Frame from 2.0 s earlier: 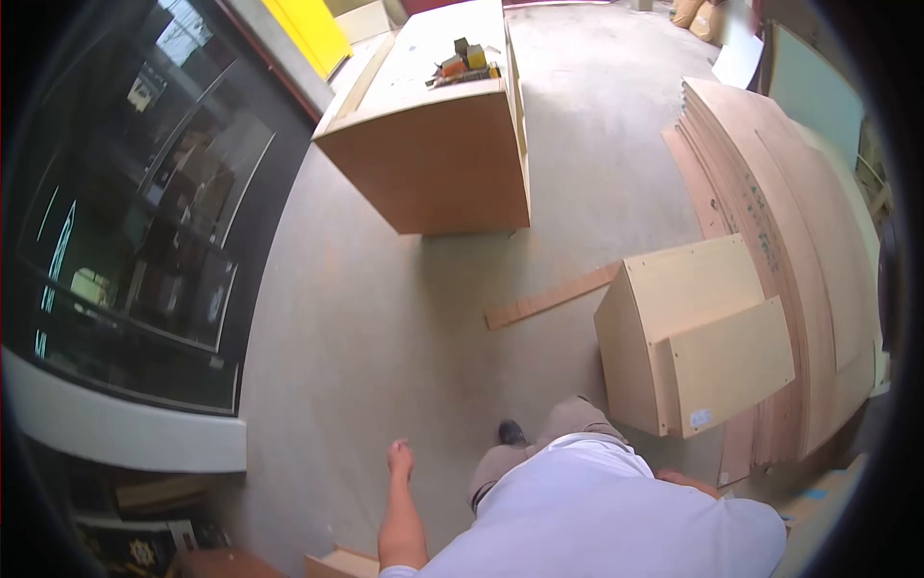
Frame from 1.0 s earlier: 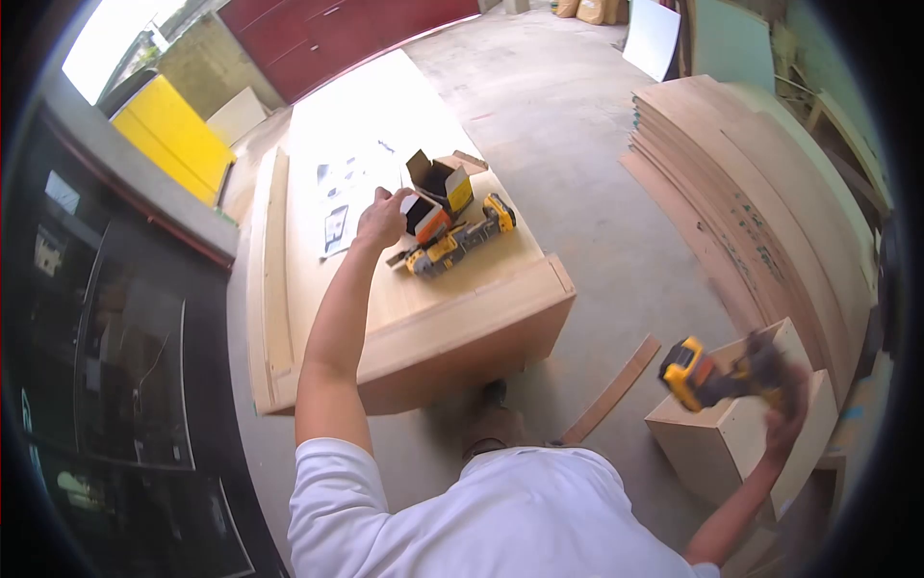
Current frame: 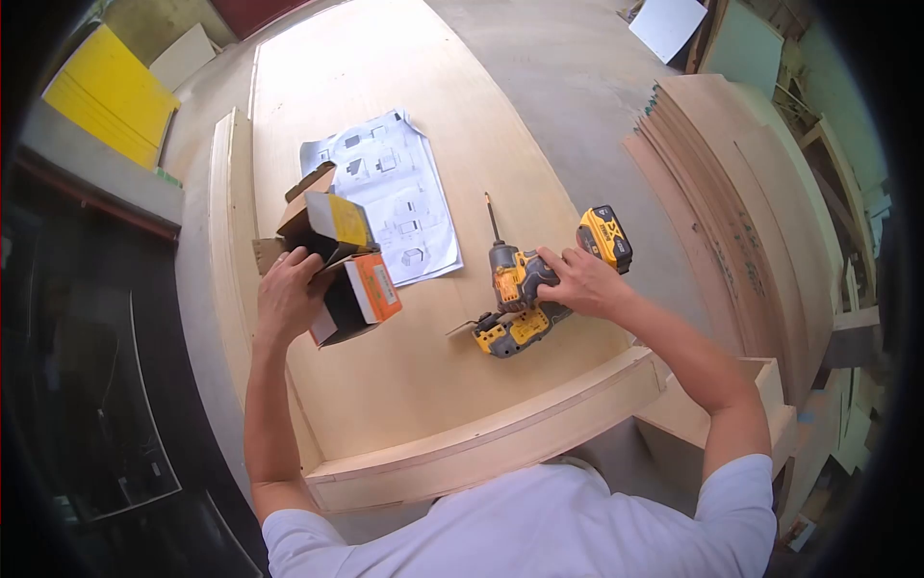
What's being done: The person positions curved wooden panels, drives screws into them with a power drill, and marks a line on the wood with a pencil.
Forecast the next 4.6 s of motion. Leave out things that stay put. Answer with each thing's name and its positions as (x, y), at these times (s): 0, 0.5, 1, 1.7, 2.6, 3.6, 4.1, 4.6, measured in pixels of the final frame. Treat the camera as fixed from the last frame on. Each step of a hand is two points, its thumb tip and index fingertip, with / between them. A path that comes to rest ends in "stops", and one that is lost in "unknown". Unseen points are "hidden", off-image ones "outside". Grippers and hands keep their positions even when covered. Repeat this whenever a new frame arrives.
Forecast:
yellow and black cordless drill: (549, 266) (545, 270) (760, 377) outside hidden hidden outside (792, 535)
yellow and black oscillating multi-tool: (520, 328) (521, 326) (694, 385) outside hidden hidden outside (786, 536)
orange cardboard screw box: (355, 298) (296, 405) (428, 426) (784, 514) (796, 505) (803, 501) (793, 518) (802, 499)
yellow and black cardboard screw box: (323, 227) (245, 359) (402, 361) (807, 484) (808, 489) (810, 487) (794, 510) (796, 503)
left hand: (328, 276)/(315, 276) (259, 401)/(251, 405) (411, 420)/(391, 415) (796, 505)/(799, 501) (803, 499)/(804, 497) (808, 496)/(807, 495) (795, 516)/(793, 515) (802, 502)/(799, 502)
right hand: (560, 289)/(552, 288) (570, 299)/(570, 280) (725, 435)/(745, 414) outside (706, 569)/(694, 575) (758, 552)/(749, 557) outside (789, 541)/(790, 539)

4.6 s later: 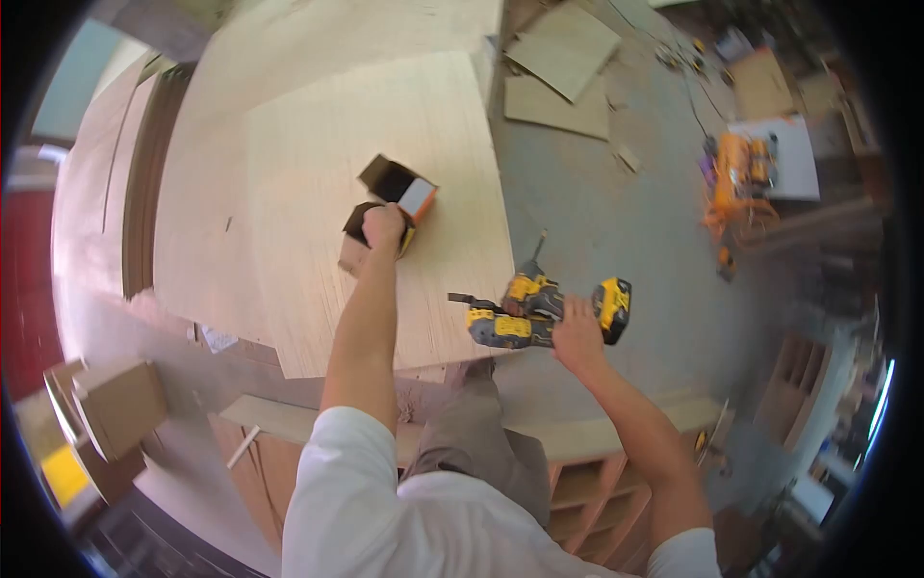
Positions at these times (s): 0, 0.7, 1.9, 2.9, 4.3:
yellow and black cordless drill: (560, 302) (643, 197) hidden hidden (740, 24)
yellow and black oscillating multi-tool: (511, 329) (469, 231) stops
orange cardboard screw box: (403, 188) (413, 159) stops
left hand: (392, 204)/(388, 215) (417, 151)/(407, 157) (388, 149)/(389, 149) outside/(516, 0) outside
right hand: (558, 343)/(565, 325) (665, 226)/(656, 218) (743, 173)/(739, 169) (751, 124)/(746, 118) (743, 28)/(746, 27)

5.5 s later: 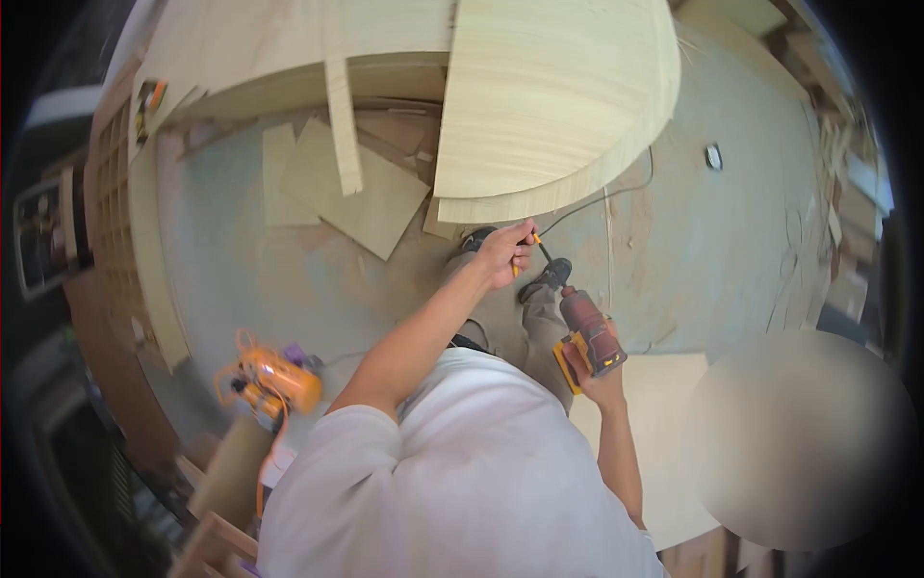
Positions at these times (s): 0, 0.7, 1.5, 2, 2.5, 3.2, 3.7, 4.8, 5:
yellow and black cordless drill: (589, 340) (556, 286) (483, 214) (481, 213) (467, 206) (472, 200) (503, 217) (801, 218) (803, 162)
yellow pencil: (517, 264) hidden hidden hidden hidden hidden hidden (731, 138) (727, 103)
small black screw: hidden (521, 214) (480, 187) (448, 192) (445, 191) (450, 190) (451, 190) hidden hidden
left hand: (526, 220)/(532, 231) (487, 225)/(497, 221) (444, 198)/(455, 196) (438, 189)/(445, 205) (437, 189)/(447, 206) (436, 190)/(447, 207) (428, 190)/(438, 205) (735, 124)/(735, 122) (730, 93)/(729, 90)
right hand: (568, 348)/(585, 328) (544, 303)/(542, 268) (481, 229)/(477, 210) (478, 227)/(483, 211) (466, 220)/(473, 208) (467, 213)/(477, 200) (502, 231)/(504, 215) (799, 227)/(800, 215) (804, 172)/(802, 156)

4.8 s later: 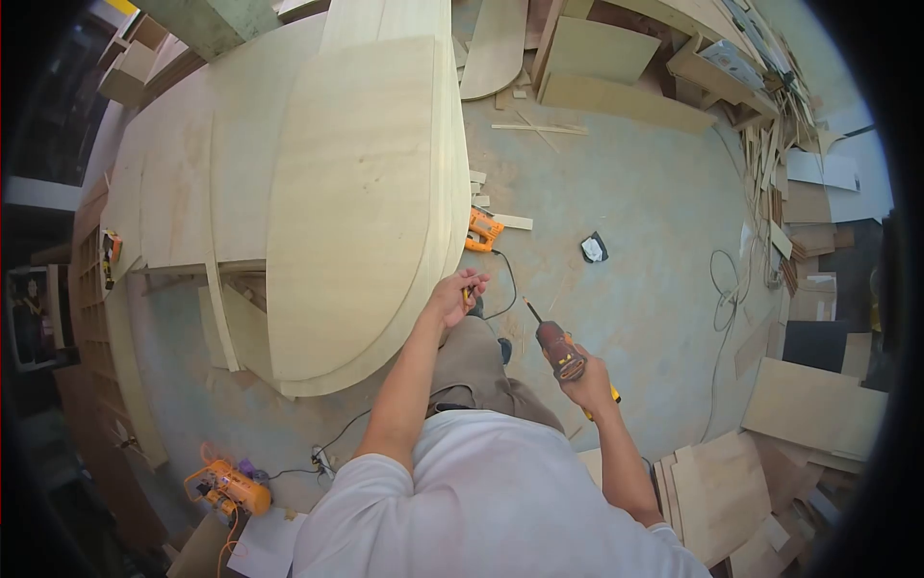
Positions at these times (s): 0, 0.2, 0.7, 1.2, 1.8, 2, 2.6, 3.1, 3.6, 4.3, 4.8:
yellow and black cordless drill: (567, 358) (558, 292) (502, 138) (501, 46) (463, 33) (451, 27) (439, 32) (438, 33) (435, 30) (501, 54) (503, 85)
yellow pencil: (466, 296) (462, 255) (429, 167) hidden hidden hidden hidden hidden hidden (477, 126) hidden
small black screw: hidden hidden (446, 164) (461, 109) (438, 89) (423, 63) stops
left hand: (472, 277)/(477, 273) (468, 240)/(470, 235) (427, 142)/(432, 143) (438, 79)/(442, 79) (428, 71)/(431, 66) (426, 78)/(435, 74) (427, 100)/(440, 97) (428, 100)/(442, 97) (427, 99)/(441, 95) (467, 119)/(462, 116) (486, 164)/(482, 162)
right hand: (562, 371)/(567, 354) (556, 306)/(557, 284) (512, 152)/(503, 132) (505, 52)/(492, 47) (468, 36)/(459, 34) (454, 29)/(451, 29) (441, 35)/(443, 35) (443, 34)/(443, 33) (443, 27)/(438, 29) (507, 59)/(503, 58) (513, 89)/(495, 90)

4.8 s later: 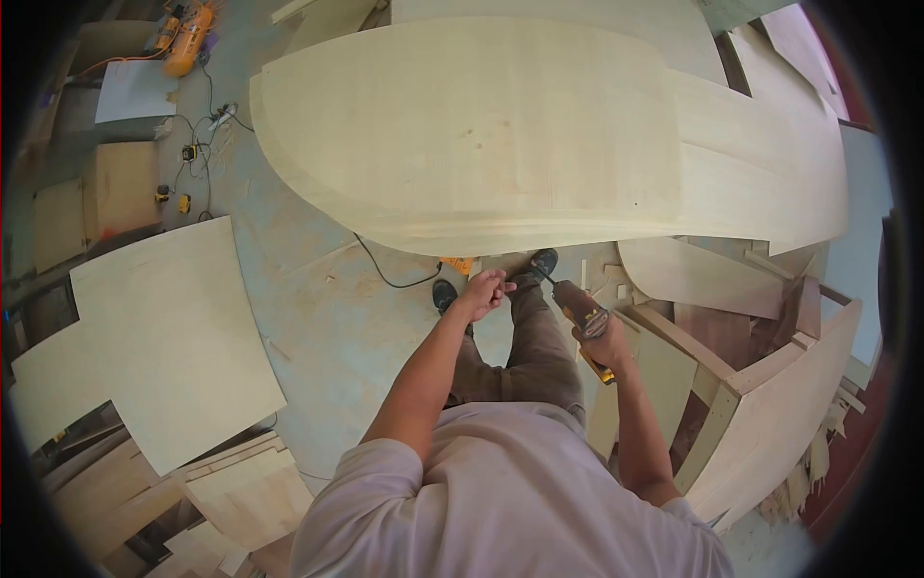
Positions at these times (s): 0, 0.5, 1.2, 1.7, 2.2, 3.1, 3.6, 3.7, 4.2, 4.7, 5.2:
yellow and black cordless drill: (588, 318) (565, 333) (593, 400) (579, 396) (581, 390) (582, 387) (582, 385) (581, 386) (585, 373) (583, 365) (572, 367)
left hand: (499, 282)/(504, 275) (456, 312)/(460, 310) (417, 325)/(419, 331) (452, 306)/(451, 309) (419, 334)/(419, 338) (435, 319)/(432, 325) (437, 320)/(435, 327) (436, 316)/(435, 323) (379, 430)/(374, 426) (389, 502)/(412, 488) (376, 491)/(383, 488)
right hand: (579, 332)/(585, 305) (558, 348)/(564, 335) (577, 404)/(581, 406) (564, 404)/(566, 404) (571, 400)/(575, 398) (570, 398)/(574, 395) (569, 397)/(575, 393) (567, 397)/(574, 393) (572, 390)/(576, 386) (571, 377)/(575, 373) (563, 383)/(564, 378)

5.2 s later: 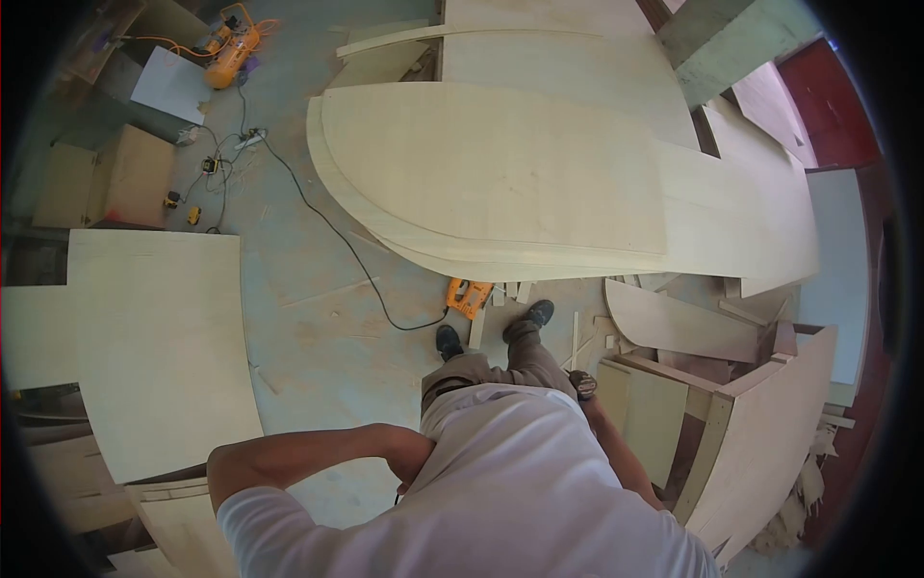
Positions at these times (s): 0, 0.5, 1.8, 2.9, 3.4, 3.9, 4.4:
yellow and black cordless drill: (582, 386) (578, 391) (577, 392) (646, 337) (668, 274) (671, 253) (668, 254)
left hand: (416, 486)/(422, 485) (404, 492)/(431, 477) (409, 493)/(416, 489) (437, 488)/(455, 473) (536, 476)/(527, 470) (608, 263)/(612, 273) (629, 248)/(632, 251)
right hand: (574, 400)/(574, 397) (573, 404)/(574, 401) (572, 404)/(573, 401) (639, 331)/(640, 338) (663, 269)/(662, 280) (670, 257)/(670, 260) (666, 258)/(666, 262)

